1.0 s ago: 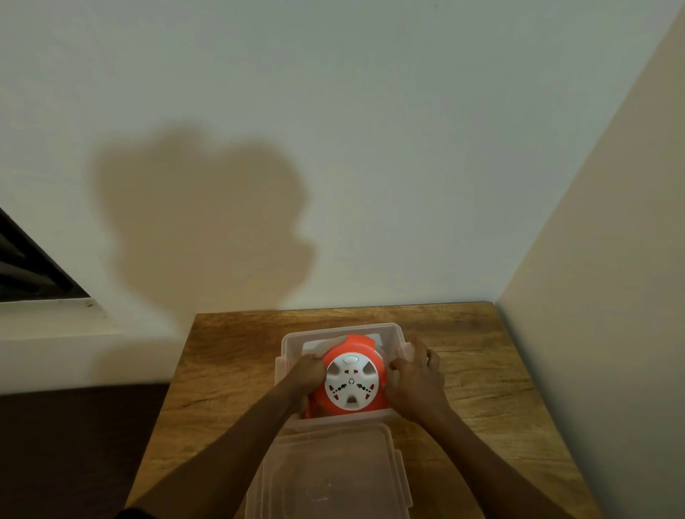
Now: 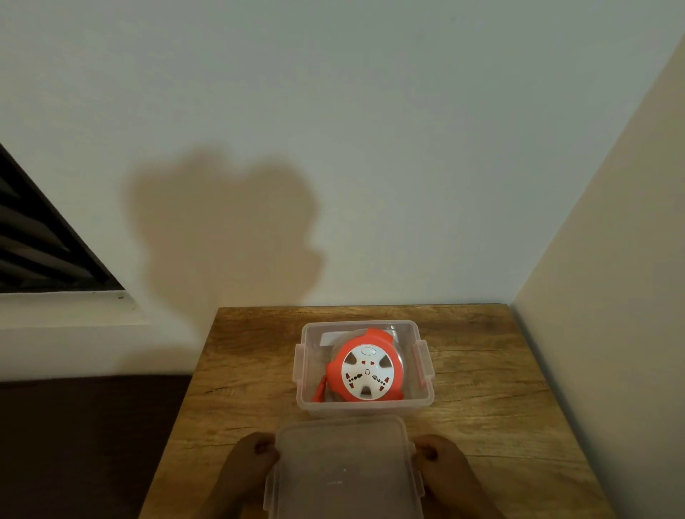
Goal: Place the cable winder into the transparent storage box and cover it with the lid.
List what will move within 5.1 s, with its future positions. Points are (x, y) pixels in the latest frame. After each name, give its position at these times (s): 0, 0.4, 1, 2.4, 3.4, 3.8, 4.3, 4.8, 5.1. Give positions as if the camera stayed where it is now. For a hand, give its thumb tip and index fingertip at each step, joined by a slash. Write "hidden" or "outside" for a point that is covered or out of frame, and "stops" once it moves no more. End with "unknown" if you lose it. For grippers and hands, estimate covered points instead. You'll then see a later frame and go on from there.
transparent plastic lid: (342, 474) (338, 465) (360, 321) (360, 364) stops
left hand: (274, 452)/(275, 443) (258, 431)/(262, 420) (291, 305)/(288, 303) (305, 353)/(303, 339) (304, 355)/(301, 356) (303, 350)/(304, 363) (306, 350)/(307, 359) stops
right hand: (414, 460)/(404, 448) (420, 445)/(413, 444) (453, 324)/(443, 317) (419, 371)/(423, 356) (418, 379)/(429, 366) (421, 373)/(419, 364) (422, 372)/(421, 364) (422, 371)/(423, 357) (423, 373)/(418, 362)

